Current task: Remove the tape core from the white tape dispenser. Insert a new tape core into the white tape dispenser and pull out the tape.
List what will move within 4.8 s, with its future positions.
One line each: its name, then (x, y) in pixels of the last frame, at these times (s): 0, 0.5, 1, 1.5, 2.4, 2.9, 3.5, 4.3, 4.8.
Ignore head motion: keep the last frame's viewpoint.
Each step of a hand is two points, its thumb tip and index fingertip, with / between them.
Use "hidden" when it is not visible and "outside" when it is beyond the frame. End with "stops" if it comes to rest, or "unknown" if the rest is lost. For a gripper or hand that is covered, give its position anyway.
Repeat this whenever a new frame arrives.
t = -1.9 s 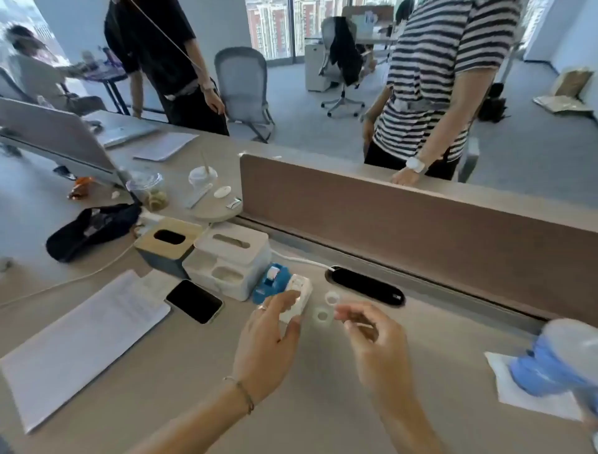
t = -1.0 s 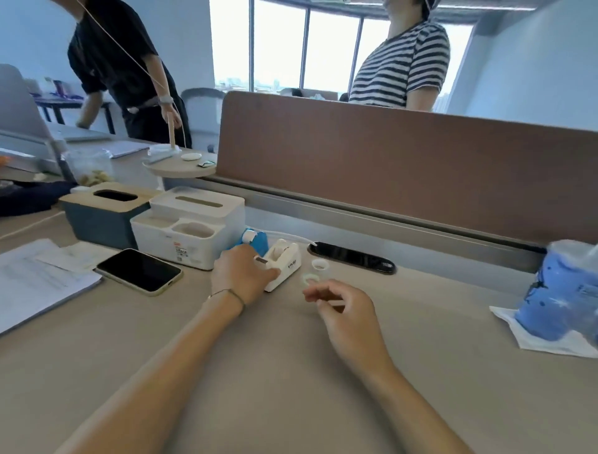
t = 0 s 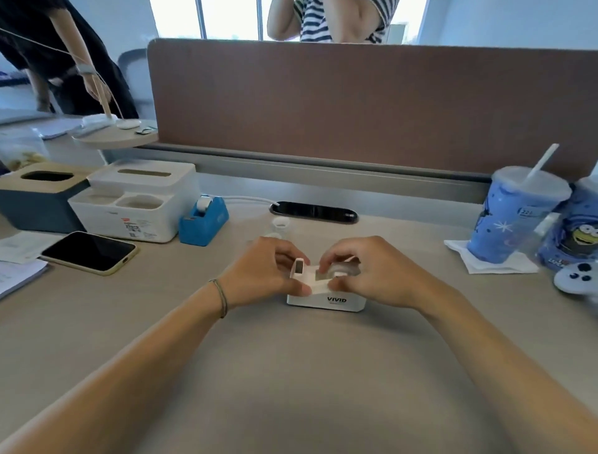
small white spindle: (340, 272) (344, 273) (334, 250) (324, 238) (307, 206) (303, 216) (312, 214) (300, 211) (305, 219)
thin white empty tape core: (341, 269) (336, 258) (331, 246) (312, 234) hidden hidden (249, 255) stops
clear yellowish tape roll: (273, 237) (273, 237) (273, 237) (273, 237) (273, 237) (271, 239) (278, 214) (296, 216) (301, 221)
left hand: (309, 291)/(308, 266) (309, 293)/(309, 267) (318, 246)/(320, 235) (311, 238)/(310, 234) (260, 254)/(255, 246) (279, 241)/(272, 226) (275, 214)/(271, 202) (284, 205)/(302, 211) (293, 213)/(308, 215)
right hand: (331, 281)/(321, 272) (336, 268)/(320, 269) (338, 240)/(324, 233) (318, 243)/(313, 231) (311, 207)/(307, 198) (305, 216)/(302, 208) (313, 215)/(310, 208) (303, 214)/(303, 211) (299, 217)/(311, 222)

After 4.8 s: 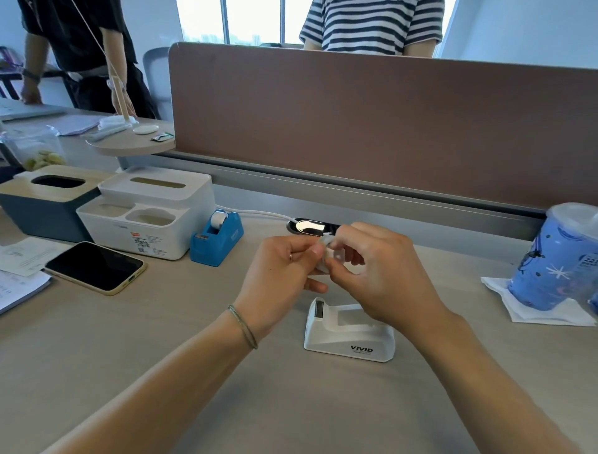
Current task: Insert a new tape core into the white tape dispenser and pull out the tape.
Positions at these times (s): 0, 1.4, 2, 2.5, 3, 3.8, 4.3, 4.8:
small white spindle: (331, 254) (328, 245) (329, 248) (364, 287) (369, 319) (365, 322) stops
clear yellowish tape roll: (325, 253) (327, 243) (329, 248) (364, 283) (366, 313) stops
left hand: (317, 245)/(334, 248) (335, 253)/(332, 229) (327, 255)/(326, 237) (359, 290)/(361, 264) (360, 315)/(356, 303) (362, 293)/(349, 311) (357, 298)/(353, 316) (333, 295)/(333, 315)
right hand: (326, 253)/(339, 259) (326, 251)/(329, 233) (333, 253)/(333, 240) (360, 290)/(358, 273) (370, 315)/(367, 299) (371, 313)/(378, 313) (368, 306)/(376, 311) (364, 309)/(360, 302)

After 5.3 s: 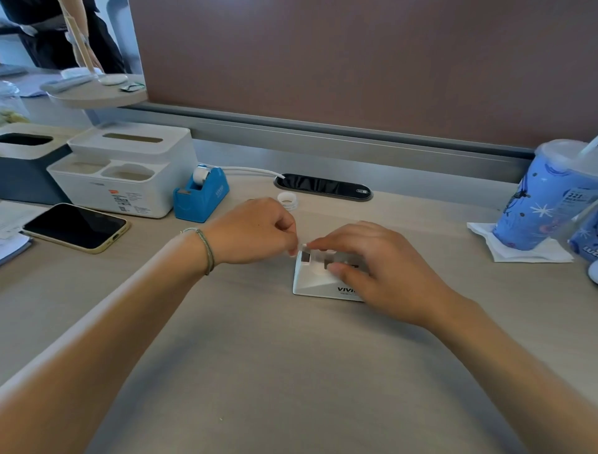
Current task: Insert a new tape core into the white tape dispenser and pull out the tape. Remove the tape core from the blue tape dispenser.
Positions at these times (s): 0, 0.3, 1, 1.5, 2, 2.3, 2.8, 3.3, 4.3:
white tape dispenser: (329, 279) (323, 278) (336, 274) (388, 219) (432, 213) stops
blue tape dispenser: (201, 195) (201, 195) (201, 195) (201, 195) (201, 195) (201, 195) (201, 195) (205, 192) (342, 217)
small white spindle: (351, 263) (351, 264) (351, 264) (403, 206) (445, 202) stops
clear yellowish tape roll: (349, 258) (349, 258) (350, 258) (402, 201) (444, 198) stops
small white spindle: (202, 175) (202, 175) (202, 175) (202, 175) (202, 175) (202, 175) (202, 176) (203, 176) (356, 196)
wide white empty tape core: (201, 174) (201, 174) (201, 174) (201, 174) (201, 174) (201, 174) (201, 175) (202, 175) (354, 193)
left hand: (297, 238)/(298, 254) (297, 245)/(295, 261) (314, 287)/(313, 252) (370, 223)/(361, 202) (414, 210)/(407, 194) (414, 212)/(401, 194) (241, 184)/(242, 177) (204, 195)/(174, 196) (319, 217)/(312, 196)
right hand: (333, 263)/(309, 246) (329, 271)/(302, 253) (352, 299)/(340, 251) (408, 232)/(411, 197) (453, 219)/(461, 198) (458, 224)/(459, 199) (346, 223)/(330, 196) (258, 213)/(238, 198) (363, 234)/(349, 168)

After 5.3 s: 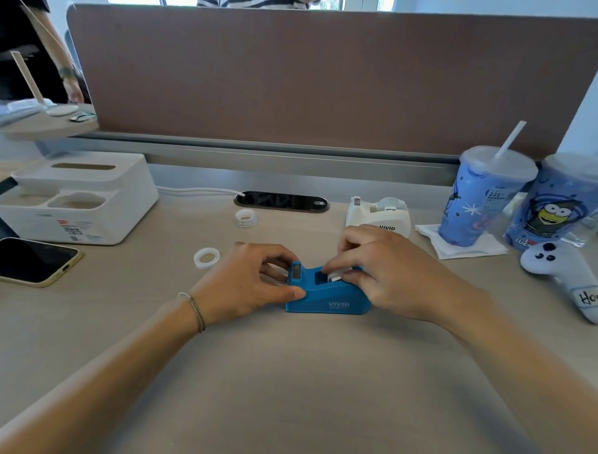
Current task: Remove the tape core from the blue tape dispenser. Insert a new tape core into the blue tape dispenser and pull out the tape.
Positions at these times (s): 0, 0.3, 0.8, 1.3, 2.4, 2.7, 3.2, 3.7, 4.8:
small white spindle: (337, 275) (341, 275) (323, 247) (277, 216) (281, 219) (292, 212) (291, 212) (289, 201) (295, 222)
wide white empty tape core: (338, 273) (341, 272) (319, 246) (263, 214) (245, 254) (240, 265) stops
clear whitish tape roll: (246, 218) (246, 218) (246, 218) (246, 218) (246, 218) (245, 218) (248, 211) (273, 209) (291, 221)
left hand: (302, 291)/(302, 266) (303, 291)/(301, 265) (307, 249)/(310, 229) (258, 218)/(264, 213) (262, 257)/(267, 249) (245, 219)/(243, 216) (251, 213)/(246, 217) (256, 194)/(280, 210) (272, 197)/(282, 232)
right hand: (338, 269)/(315, 264) (344, 267)/(321, 264) (327, 238)/(311, 225) (261, 220)/(259, 206) (279, 218)/(278, 208) (292, 210)/(291, 199) (292, 207)/(292, 200) (290, 201)/(288, 189) (286, 228)/(288, 207)

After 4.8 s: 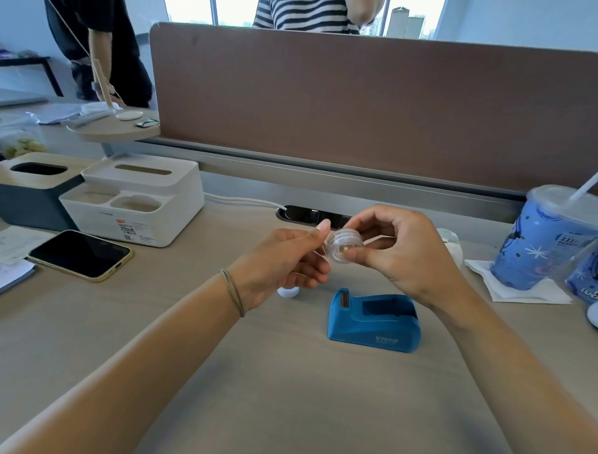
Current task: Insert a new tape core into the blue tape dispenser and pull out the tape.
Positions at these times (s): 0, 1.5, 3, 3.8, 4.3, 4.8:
small white spindle: (346, 247) (357, 242) (402, 299) (408, 279) (395, 306) (393, 311)
clear whitish tape roll: (343, 246) (353, 248) (404, 297) (411, 275) (396, 303) (393, 306)
left hand: (329, 221)/(333, 257) (342, 250)/(346, 226) (374, 262)/(373, 280) (387, 259)/(383, 290) (370, 279)/(365, 298) (367, 288)/(363, 305)
right hand: (340, 254)/(344, 233) (354, 228)/(342, 238) (401, 299)/(399, 275) (408, 281)/(416, 256) (396, 304)/(392, 287) (402, 296)/(396, 294)

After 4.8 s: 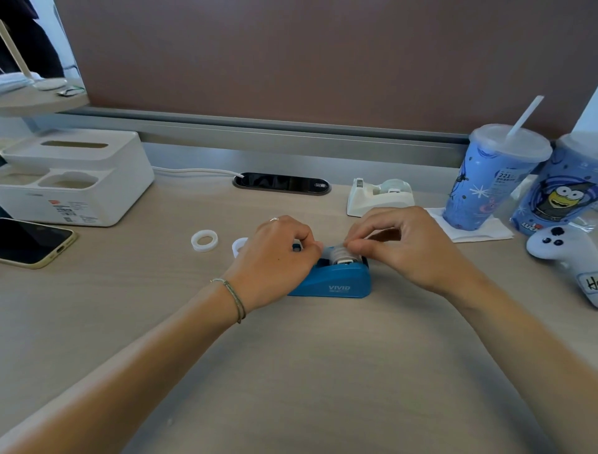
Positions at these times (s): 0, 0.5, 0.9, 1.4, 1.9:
blue tape dispenser: (332, 278) (332, 278) (318, 277) (314, 275) (326, 275)
left hand: (317, 241)/(316, 259) (306, 230)/(306, 247) (288, 238)/(286, 260) (287, 247)/(282, 269) (285, 273)/(288, 248)
right hand: (351, 245)/(345, 243) (344, 244)/(336, 229) (319, 271)/(296, 242) (319, 281)/(292, 254) (333, 260)/(325, 207)

